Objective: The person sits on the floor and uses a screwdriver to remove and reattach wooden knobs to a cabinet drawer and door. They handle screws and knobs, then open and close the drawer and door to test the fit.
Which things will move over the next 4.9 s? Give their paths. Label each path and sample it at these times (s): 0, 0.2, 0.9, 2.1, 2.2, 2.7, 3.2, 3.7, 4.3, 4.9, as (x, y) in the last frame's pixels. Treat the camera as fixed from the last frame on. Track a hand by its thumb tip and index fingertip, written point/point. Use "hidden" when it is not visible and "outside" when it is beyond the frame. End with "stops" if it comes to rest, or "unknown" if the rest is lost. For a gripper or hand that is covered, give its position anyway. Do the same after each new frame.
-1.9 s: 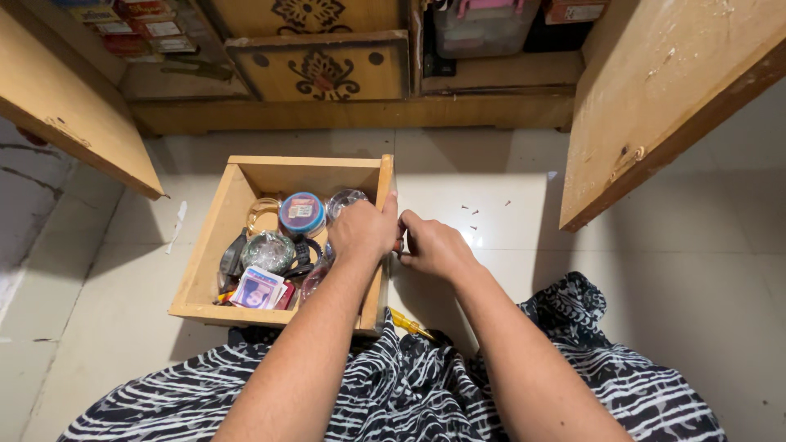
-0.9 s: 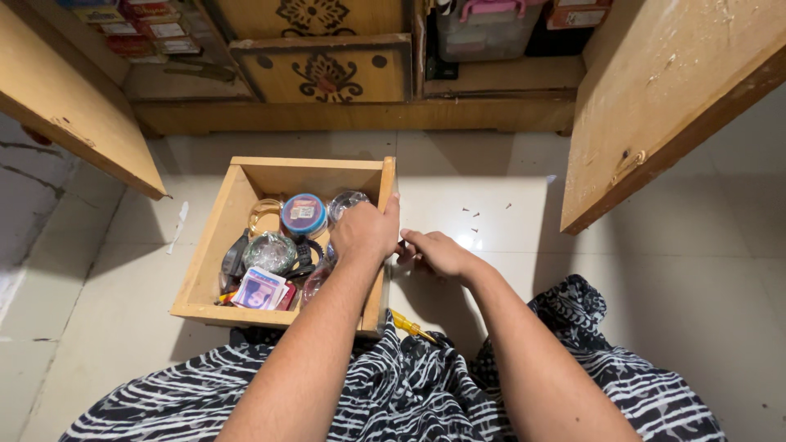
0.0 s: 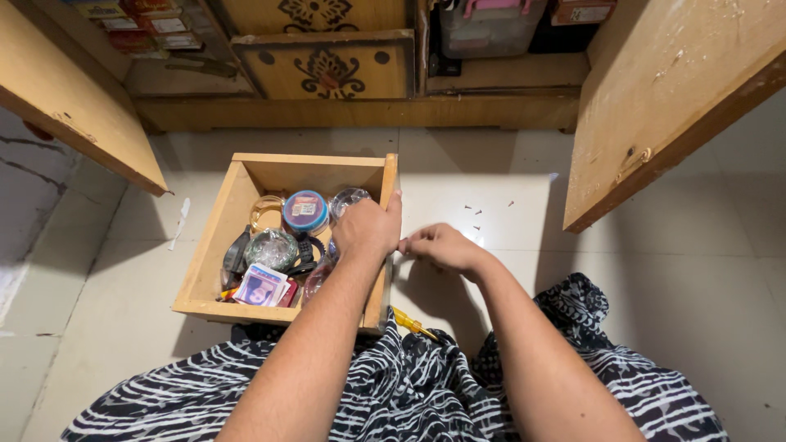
round brown wooden knob: (403, 247) (403, 245) (402, 247) (394, 248) (393, 249) (391, 248) (395, 241) (393, 247) (404, 228) (420, 196)
right hand: (406, 247)/(405, 243) (409, 234)/(410, 245) (408, 233)/(405, 263) (409, 237)/(408, 267) (406, 244)/(403, 260) (417, 237)/(413, 247) (412, 256)/(413, 233) (411, 230)/(408, 270) (421, 232)/(420, 233) (418, 232)/(412, 235)

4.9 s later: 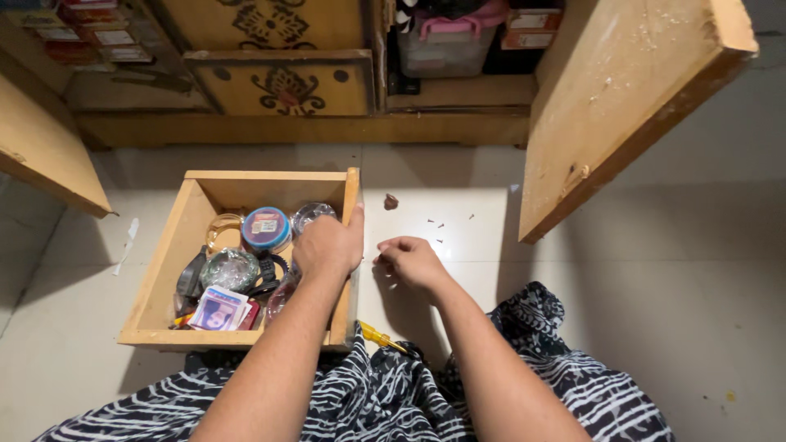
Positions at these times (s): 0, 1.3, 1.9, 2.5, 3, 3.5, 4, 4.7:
right hand: (384, 249)/(379, 251) (376, 246)/(371, 258) (382, 242)/(374, 259) (376, 241)/(376, 270) (378, 251)/(377, 267) (378, 246)/(372, 269) (379, 244)/(376, 272) (378, 249)/(380, 269)

